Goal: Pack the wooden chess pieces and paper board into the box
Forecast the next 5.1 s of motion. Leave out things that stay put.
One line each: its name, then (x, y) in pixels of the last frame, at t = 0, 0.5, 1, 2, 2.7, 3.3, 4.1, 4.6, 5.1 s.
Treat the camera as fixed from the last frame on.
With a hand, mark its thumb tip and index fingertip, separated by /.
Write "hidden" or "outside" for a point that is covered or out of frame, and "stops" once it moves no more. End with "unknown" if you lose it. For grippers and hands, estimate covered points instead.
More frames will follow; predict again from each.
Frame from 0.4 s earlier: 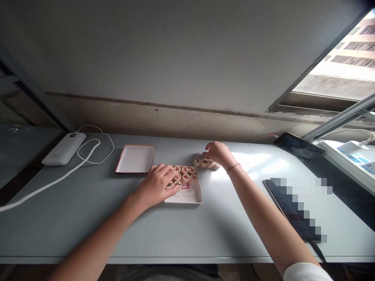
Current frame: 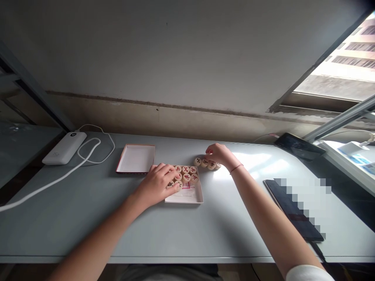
round wooden chess piece: (210, 156) (188, 163) (188, 183) hidden hidden hidden hidden hidden hidden
round wooden chess piece: hidden hidden hidden (207, 156) (205, 150) (188, 184) stops
round wooden chess piece: (219, 157) (219, 157) (219, 157) (219, 157) (219, 157) (219, 157) (218, 157) (196, 173) (213, 166)
round wooden chess piece: hidden hidden hidden hidden hidden hidden hidden (194, 178) (195, 188)
left hand: (176, 183)/(177, 181) (181, 178)/(185, 165) (179, 183)/(186, 185) (185, 189)/(190, 189) (181, 184)/(186, 183) (173, 179)/(183, 181) (177, 182)/(184, 185) (192, 189)/(198, 174) (194, 189)/(195, 193)
right hand: (208, 158)/(206, 155) (193, 163)/(189, 161) (220, 152)/(219, 154) (212, 152)/(208, 152) (205, 153)/(203, 154) (190, 189)/(187, 191) (214, 157)/(214, 156) (193, 184)/(188, 175) (215, 167)/(211, 164)

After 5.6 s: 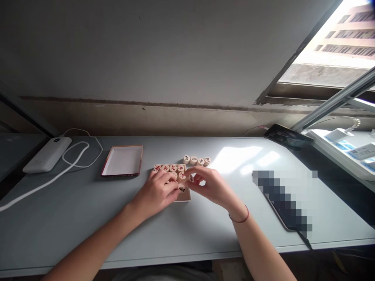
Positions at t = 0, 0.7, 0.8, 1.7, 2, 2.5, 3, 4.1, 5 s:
round wooden chess piece: (190, 177) (184, 183) stops
round wooden chess piece: (186, 158) (186, 158) (186, 158) (187, 159) (165, 172) (174, 173) (170, 180) (160, 195) (160, 195)
round wooden chess piece: hidden hidden hidden hidden (162, 176) (156, 192) (159, 195) hidden hidden
round wooden chess piece: (194, 159) (194, 159) (194, 159) (194, 159) (194, 159) (194, 159) (194, 159) hidden (170, 174)
left hand: (177, 188)/(177, 191) (156, 198)/(157, 205) (157, 198)/(157, 205) (152, 189)/(150, 193) (158, 185)/(161, 173) (153, 196)/(157, 198) (159, 203)/(161, 203) (148, 188)/(150, 189) (167, 183)/(172, 176)
right hand: (187, 182)/(184, 179) (187, 187)/(181, 189) (187, 186)/(181, 188) (189, 160)/(183, 159) (165, 175)/(166, 167) (169, 179)/(172, 174) (170, 185)/(169, 181) (177, 175)/(175, 172) (169, 179)/(171, 176)

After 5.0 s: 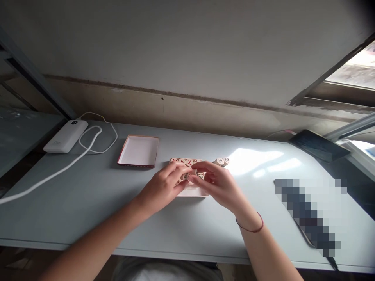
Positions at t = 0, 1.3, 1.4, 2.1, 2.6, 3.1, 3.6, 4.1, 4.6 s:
round wooden chess piece: (193, 171) (185, 189) (184, 190) (183, 185) stops
round wooden chess piece: (220, 161) (220, 161) (220, 161) (217, 163) (195, 175) (211, 163) (207, 179) (195, 190) (193, 186)
round wooden chess piece: hidden hidden hidden hidden (192, 180) (196, 188) (194, 191) hidden hidden
left hand: (188, 180)/(193, 173) (180, 196)/(182, 181) (180, 196)/(182, 183) (189, 205)/(191, 180) (194, 183)/(197, 171) (196, 189)/(198, 190) (195, 199)/(194, 191) (193, 194)/(192, 182) (191, 192)/(195, 184)
right hand: (192, 176)/(191, 172) (183, 195)/(183, 191) (184, 196)/(182, 193) (219, 165)/(211, 159) (191, 179)/(189, 174) (209, 167)/(208, 161) (209, 186)/(201, 181) (196, 192)/(201, 195) (202, 180)/(203, 185)

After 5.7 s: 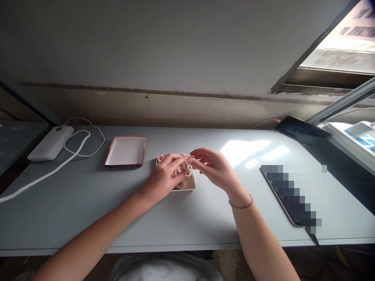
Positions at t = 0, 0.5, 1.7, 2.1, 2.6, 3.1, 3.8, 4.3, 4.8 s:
printed chess box lid: (126, 151) (126, 151) (126, 151) (127, 144) (167, 141) (171, 164) (172, 158) stops
round wooden chess piece: (189, 161) (199, 163) (183, 175) (183, 171) stops
round wooden chess piece: (186, 165) (189, 182) hidden hidden hidden hidden hidden hidden hidden
left hand: (185, 171)/(192, 161) (190, 185)/(189, 187) (189, 181)/(178, 167) (142, 151)/(143, 155) (151, 145)/(154, 139) (155, 163)/(159, 163) (157, 164)/(159, 155) (150, 146)/(151, 152) (150, 146)/(151, 150)
right hand: (189, 161)/(190, 159) (194, 167)/(193, 163) (189, 175)/(185, 172) (189, 160)/(188, 158) (190, 151)/(188, 142) (184, 165)/(186, 166) (185, 168)/(184, 155) (192, 150)/(193, 156) (191, 145)/(193, 153)

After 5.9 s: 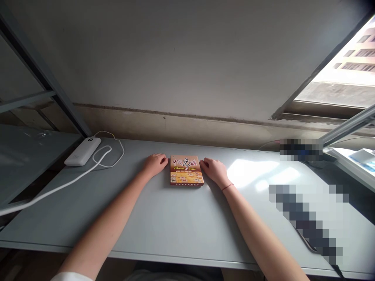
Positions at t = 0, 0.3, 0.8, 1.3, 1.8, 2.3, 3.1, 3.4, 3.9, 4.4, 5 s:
printed chess box lid: (186, 169) (186, 169) (187, 169) (173, 159) (155, 167) (149, 168) (145, 170) stops
round wooden chess piece with red character: (180, 160) (180, 160) (180, 160) (180, 160) (180, 160) (180, 160) hidden hidden hidden (176, 161) (188, 161)
left hand: (166, 159)/(165, 164) (167, 158)/(167, 162) (194, 190)/(196, 167) (174, 171)/(171, 156) (153, 174)/(151, 162) (161, 178)/(164, 173) (174, 161)/(173, 160) (173, 160)/(171, 162) (175, 161)/(172, 162) (175, 162)/(173, 163) (185, 161)/(183, 161)
right hand: (202, 162)/(205, 169) (203, 160)/(204, 168) (199, 156)/(198, 167) (199, 156)/(193, 154) (199, 157)/(193, 156) (199, 160)/(193, 158) (199, 160)/(193, 158) (198, 161)/(192, 158) (198, 161)/(191, 161) (198, 162)/(191, 161) (188, 166)/(185, 161)

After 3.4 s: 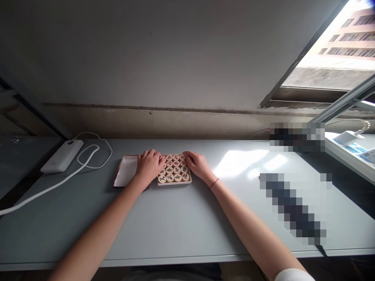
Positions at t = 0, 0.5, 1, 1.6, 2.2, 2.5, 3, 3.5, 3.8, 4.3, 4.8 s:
round wooden chess piece with red character: hidden hidden (162, 159) (171, 160) (191, 149) stops
round wooden chess piece with red character: hidden hidden hidden hidden hidden hidden (170, 158) (192, 147) stops
left hand: (161, 158)/(160, 160) (163, 159)/(160, 160) (162, 160)/(162, 161) (172, 159)/(170, 159) (160, 160)/(159, 162) (160, 160)/(160, 162) (168, 157)/(168, 158) (165, 157)/(166, 155) (163, 157)/(165, 156) (161, 157)/(164, 158) (168, 159)/(166, 164)
right hand: (188, 157)/(181, 155) (187, 157)/(180, 157) (187, 158)/(181, 158) (175, 163)/(171, 158) (193, 154)/(190, 150) (194, 153)/(193, 148) (174, 165)/(171, 159) (193, 149)/(191, 148) (193, 149)/(192, 148) (194, 150)/(192, 148) (187, 156)/(185, 152)

